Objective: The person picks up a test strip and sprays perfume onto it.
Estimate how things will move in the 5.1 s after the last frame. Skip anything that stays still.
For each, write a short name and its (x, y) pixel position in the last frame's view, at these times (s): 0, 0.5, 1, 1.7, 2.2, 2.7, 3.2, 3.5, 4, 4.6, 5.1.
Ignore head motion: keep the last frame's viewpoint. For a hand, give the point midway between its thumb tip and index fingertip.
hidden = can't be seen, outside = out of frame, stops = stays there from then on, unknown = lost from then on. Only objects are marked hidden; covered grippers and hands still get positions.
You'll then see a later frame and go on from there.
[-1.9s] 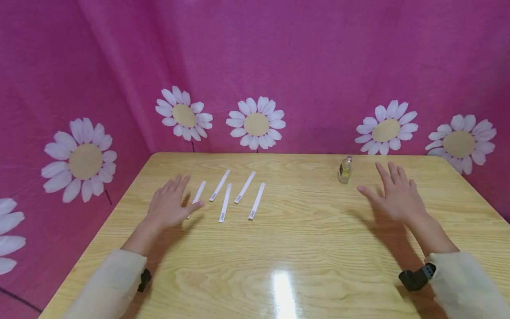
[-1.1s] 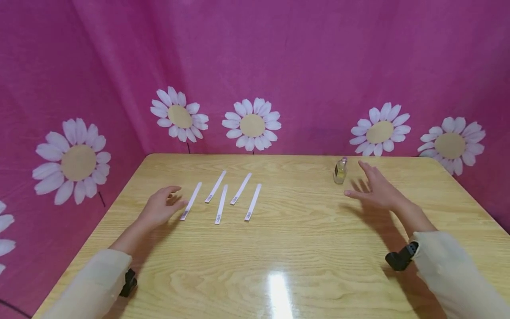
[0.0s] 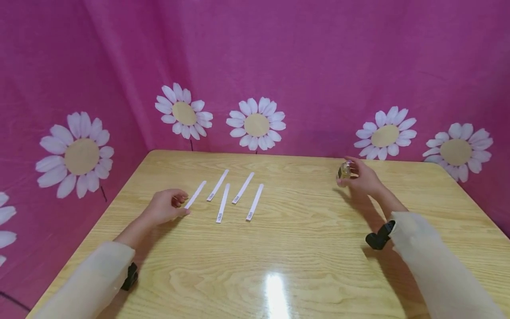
small glass perfume bottle: (344, 172) (343, 174) (342, 173) (344, 174) (348, 177) (336, 179) (320, 179) (315, 181) (302, 182) (297, 183) (303, 187)
white paper test strip: (194, 197) (195, 196) (195, 199) (192, 198) (199, 200) (212, 195) (227, 193) (236, 192) (254, 188) (264, 185) (265, 186)
left hand: (195, 203) (191, 203) (188, 203) (188, 205) (194, 206) (208, 203) (222, 202) (230, 200) (245, 197) (256, 197) (258, 197)
right hand: (340, 168) (342, 169) (340, 170) (339, 173) (343, 176) (331, 179) (318, 174) (311, 178) (298, 180) (291, 179) (294, 183)

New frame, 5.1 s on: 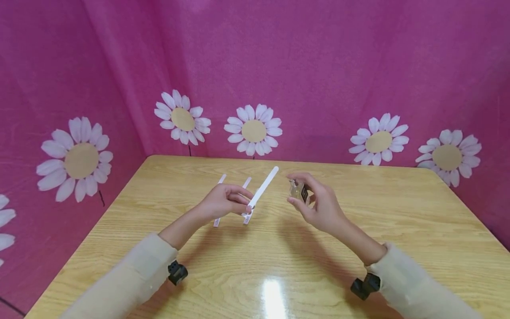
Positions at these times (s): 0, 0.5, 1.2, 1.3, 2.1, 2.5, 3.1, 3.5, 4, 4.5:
small glass perfume bottle: (299, 191) (303, 191) (313, 192) (316, 193) (335, 195) (342, 198) (340, 198) (339, 200) stops
white paper test strip: (262, 190) (257, 190) (243, 190) (239, 190) (204, 194) (198, 202) (194, 209) stops
left hand: (255, 201) (254, 201) (239, 200) (234, 200) (202, 203) (196, 207) (202, 201) (212, 198) stops
right hand: (290, 187) (293, 185) (303, 186) (306, 187) (326, 189) (332, 192) (331, 194) (330, 194) (333, 194) (334, 195)

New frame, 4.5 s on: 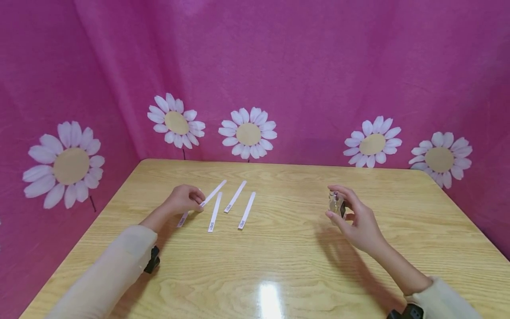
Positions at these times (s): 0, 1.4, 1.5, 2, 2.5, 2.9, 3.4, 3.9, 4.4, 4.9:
small glass perfume bottle: (337, 205) (329, 207) (326, 207) (318, 202) (302, 199) (298, 199) (301, 200) (308, 202) (318, 201) (324, 201)
white paper test strip: (213, 193) (222, 192) (226, 193) (243, 199) (254, 202) (258, 201) (257, 201) (244, 203) (220, 194) (209, 192)
left hand: (210, 203) (218, 201) (221, 203) (237, 209) (246, 212) (249, 212) (249, 212) (238, 213) (218, 204) (212, 198)
right hand: (328, 198) (320, 202) (318, 201) (309, 196) (294, 194) (289, 194) (291, 194) (297, 196) (308, 196) (314, 195)

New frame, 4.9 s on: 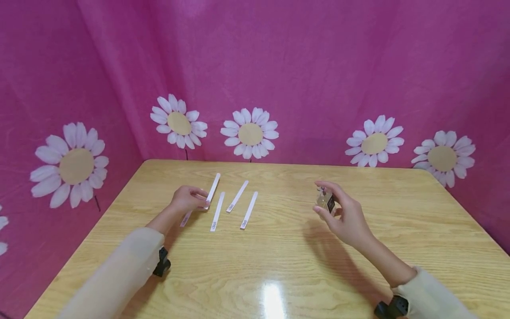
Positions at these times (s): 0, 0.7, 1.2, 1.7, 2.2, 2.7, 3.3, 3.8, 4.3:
small glass perfume bottle: (326, 200) (330, 203) (331, 204) (332, 206) (332, 207) (333, 207) (329, 207) (318, 207) (305, 206)
white paper test strip: (218, 212) (218, 212) (218, 212) (213, 213) (212, 214) (216, 215) (215, 210) (226, 212) (246, 213)
left hand: (214, 198) (212, 203) (220, 217) (215, 222) (212, 221) (213, 219) (211, 216) (224, 219) (243, 219)
right hand: (316, 194) (320, 196) (321, 198) (322, 199) (323, 200) (323, 200) (320, 200) (308, 201) (295, 200)

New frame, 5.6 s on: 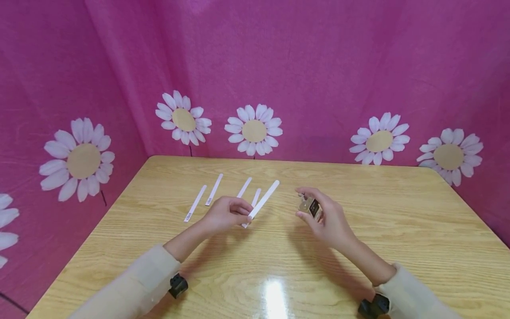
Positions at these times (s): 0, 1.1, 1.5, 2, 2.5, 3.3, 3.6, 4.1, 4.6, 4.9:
small glass perfume bottle: (309, 206) (326, 208) (326, 210) (329, 210) (331, 210) (332, 210) (332, 211) (332, 213) (331, 213) (324, 210)
white paper test strip: (263, 201) (221, 207) (216, 208) (209, 218) stops
left hand: (255, 214) (220, 216) (215, 216) (224, 206) (239, 202) (239, 201) (239, 200) (241, 199) (244, 199) (246, 202)
right hand: (298, 201) (315, 201) (315, 204) (317, 204) (320, 203) (321, 204) (321, 205) (321, 206) (321, 206) (314, 203)

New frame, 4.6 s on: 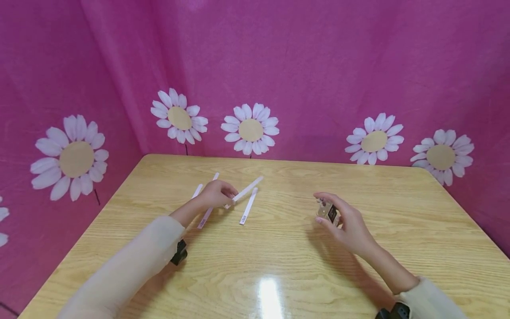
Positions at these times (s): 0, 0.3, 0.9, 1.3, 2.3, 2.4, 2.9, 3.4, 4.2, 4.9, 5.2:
small glass perfume bottle: (327, 212) (319, 209) (303, 204) (302, 198) (307, 198) (309, 198) (317, 199) (319, 200) (324, 203) (328, 204) (329, 206)
white paper test strip: (246, 191) (246, 193) (254, 196) (258, 196) (256, 199) (251, 202) (236, 201) (235, 195) (236, 187) stops
left hand: (240, 198) (243, 201) (249, 205) (251, 206) (249, 209) (246, 211) (235, 208) (235, 201) (246, 209) (247, 216) (249, 215)
right hand: (317, 205) (310, 203) (294, 199) (291, 192) (296, 191) (299, 191) (306, 192) (308, 194) (313, 196) (316, 198) (317, 199)

